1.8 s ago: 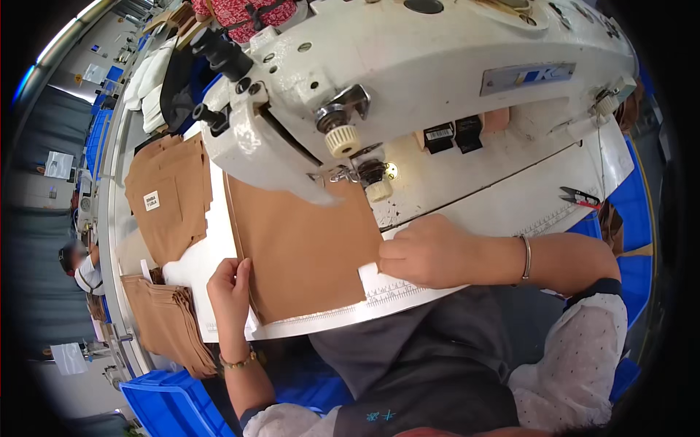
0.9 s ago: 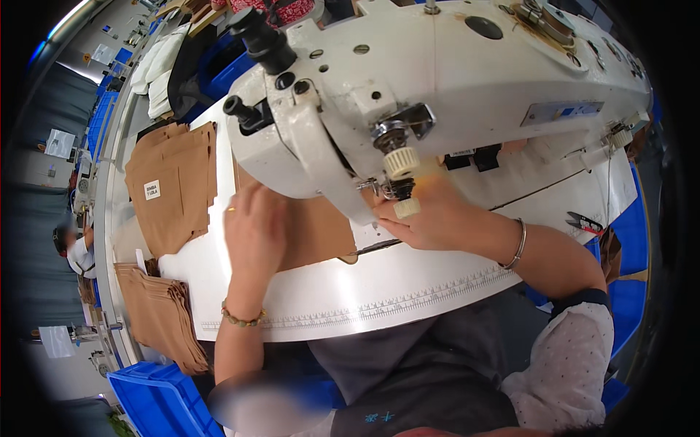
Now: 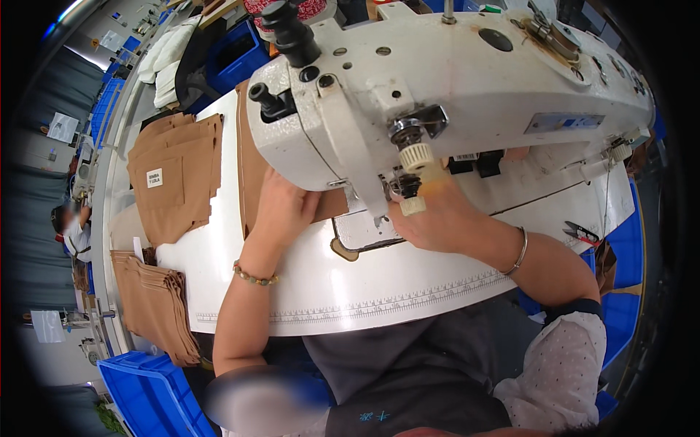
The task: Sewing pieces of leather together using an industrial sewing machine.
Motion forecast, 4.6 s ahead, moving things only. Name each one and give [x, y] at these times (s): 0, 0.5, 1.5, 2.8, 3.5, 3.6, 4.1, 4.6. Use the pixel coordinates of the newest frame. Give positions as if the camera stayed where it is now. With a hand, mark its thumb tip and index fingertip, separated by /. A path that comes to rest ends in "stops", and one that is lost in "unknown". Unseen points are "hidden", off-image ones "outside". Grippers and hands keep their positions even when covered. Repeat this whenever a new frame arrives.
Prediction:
brown fabric bag lining: [260, 169] [286, 241] [291, 254] [299, 252] [299, 255] [299, 255] [295, 245] [287, 227]
left hand: [314, 190]/[327, 174] [316, 250]/[296, 239] [355, 197]/[336, 186] [355, 308]/[361, 299] [373, 309]/[378, 306] [375, 314]/[381, 306] [373, 304]/[385, 291] [368, 258]/[378, 249]
right hand: [399, 219]/[407, 211] [384, 287]/[364, 269] [395, 259]/[389, 244] [401, 292]/[397, 283] [408, 314]/[406, 311] [411, 314]/[410, 309] [411, 302]/[415, 298] [403, 257]/[409, 255]

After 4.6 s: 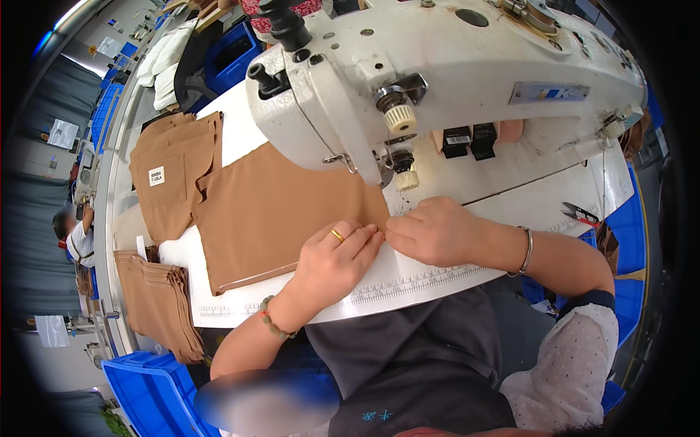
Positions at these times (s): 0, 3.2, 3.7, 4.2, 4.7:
brown fabric bag lining: [287, 216] [255, 194] [251, 191] [258, 182] [243, 242]
left hand: [368, 245]/[377, 235] [347, 195]/[358, 182] [348, 188]/[358, 174] [315, 214]/[297, 208] [288, 258]/[275, 262]
right hand: [403, 242]/[408, 240] [397, 198]/[396, 193] [399, 198]/[398, 194] [401, 205]/[388, 198] [348, 301]/[349, 275]

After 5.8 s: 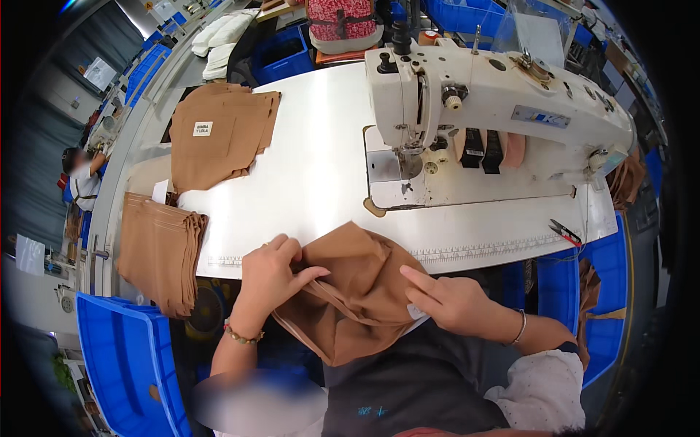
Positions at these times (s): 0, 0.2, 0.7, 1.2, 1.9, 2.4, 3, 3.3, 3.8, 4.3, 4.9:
brown fabric bag lining: [350, 293] [352, 297] [352, 307] [358, 302] [337, 313] [318, 215] [337, 198] [339, 198] [337, 195] [343, 195] [327, 181]
left hand: [323, 269]/[296, 259] [320, 254]/[306, 243] [346, 248]/[342, 255] [330, 249]/[333, 258] [308, 254]/[312, 258] [360, 178]/[355, 174] [383, 169]/[380, 155] [382, 170]/[380, 157] [381, 167]/[380, 156] [374, 185]/[368, 155] [378, 220]/[390, 202]
right hand: [426, 301]/[417, 292] [419, 305]/[413, 295] [372, 301]/[381, 269] [398, 272]/[400, 269] [381, 295]/[363, 286] [388, 248]/[394, 245] [408, 233]/[415, 231] [406, 230]/[415, 229] [407, 230]/[416, 229] [409, 227]/[416, 225] [405, 231]/[409, 224]

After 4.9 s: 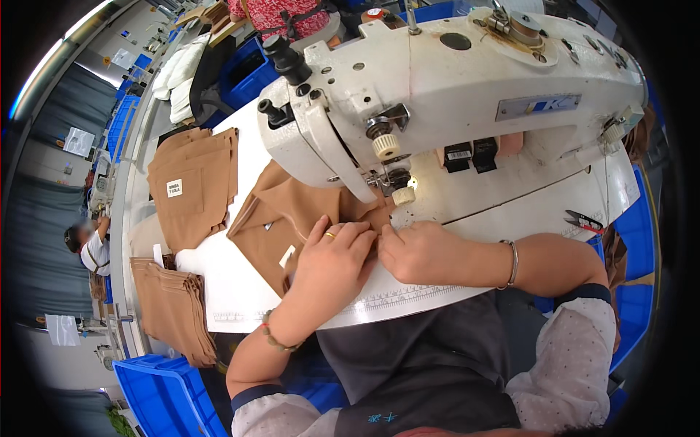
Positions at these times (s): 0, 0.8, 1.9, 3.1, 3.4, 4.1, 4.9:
brown fabric bag lining: [297, 224] [282, 215] [292, 212] [300, 224] [303, 231] [317, 298] [215, 396]
left hand: [363, 254]/[371, 231] [357, 207]/[365, 190] [244, 156]/[240, 155] [341, 235]/[330, 232] [324, 244]/[324, 246] [290, 274]/[282, 265] [176, 363]/[161, 359]
right hand: [396, 256]/[399, 248] [391, 229]/[397, 226] [388, 226]/[390, 219] [390, 233]/[382, 226] [377, 250]/[370, 238] [360, 295]/[349, 256] [287, 406]/[264, 407]

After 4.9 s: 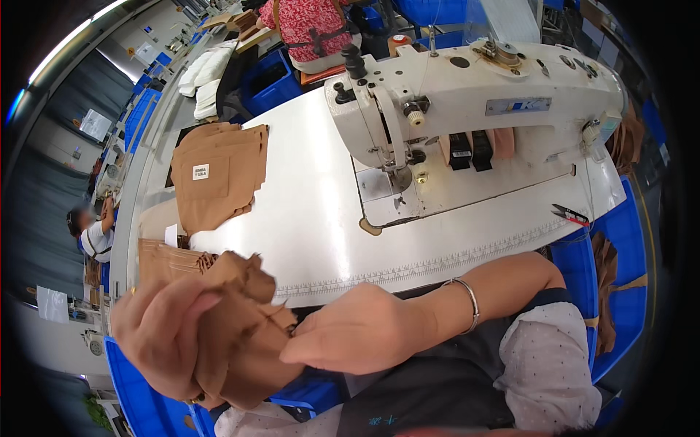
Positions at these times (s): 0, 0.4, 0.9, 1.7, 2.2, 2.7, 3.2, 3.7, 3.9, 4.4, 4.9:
brown fabric bag lining: [243, 333] [331, 255] [341, 240] [338, 232] [332, 220] [330, 217] [322, 217] [312, 205] [308, 201] [306, 197] [313, 232]
left hand: [210, 292]/[195, 286] [368, 205]/[363, 202] [370, 192]/[369, 183] [377, 185]/[375, 173] [391, 254]/[395, 220] [376, 239]/[385, 226] [381, 227]/[394, 200] [373, 196]/[380, 182] [373, 187]/[373, 184] [374, 188]/[371, 191] [338, 248]/[342, 222]
right hand: [312, 354]/[291, 351] [396, 257]/[389, 249] [404, 251]/[404, 239] [408, 238]/[410, 224] [407, 235]/[411, 224] [406, 232]/[408, 224] [408, 245]/[411, 232] [402, 225]/[407, 214] [401, 223]/[405, 214] [407, 225]/[399, 207] [402, 220]/[398, 212]

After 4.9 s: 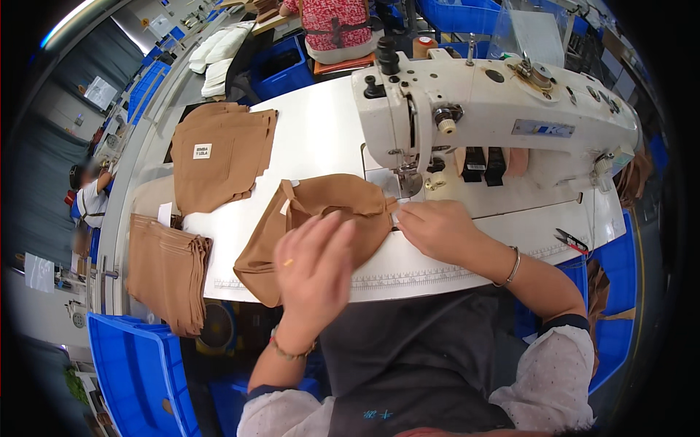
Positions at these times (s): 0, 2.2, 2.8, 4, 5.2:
brown fabric bag lining: [312, 229] [455, 267] [597, 333] [594, 323] [588, 312]
brown fabric panel with labeled pocket: [215, 158] [215, 158] [215, 158] [215, 158] [291, 236]
left hand: [338, 251]/[346, 225] [311, 232]/[297, 230] [319, 233]/[309, 219] [276, 205]/[269, 199] [311, 259]/[309, 238]
right hand: [406, 226]/[402, 217] [516, 250]/[519, 243] [556, 319]/[550, 296] [611, 302]/[604, 316] [389, 305]/[387, 281]

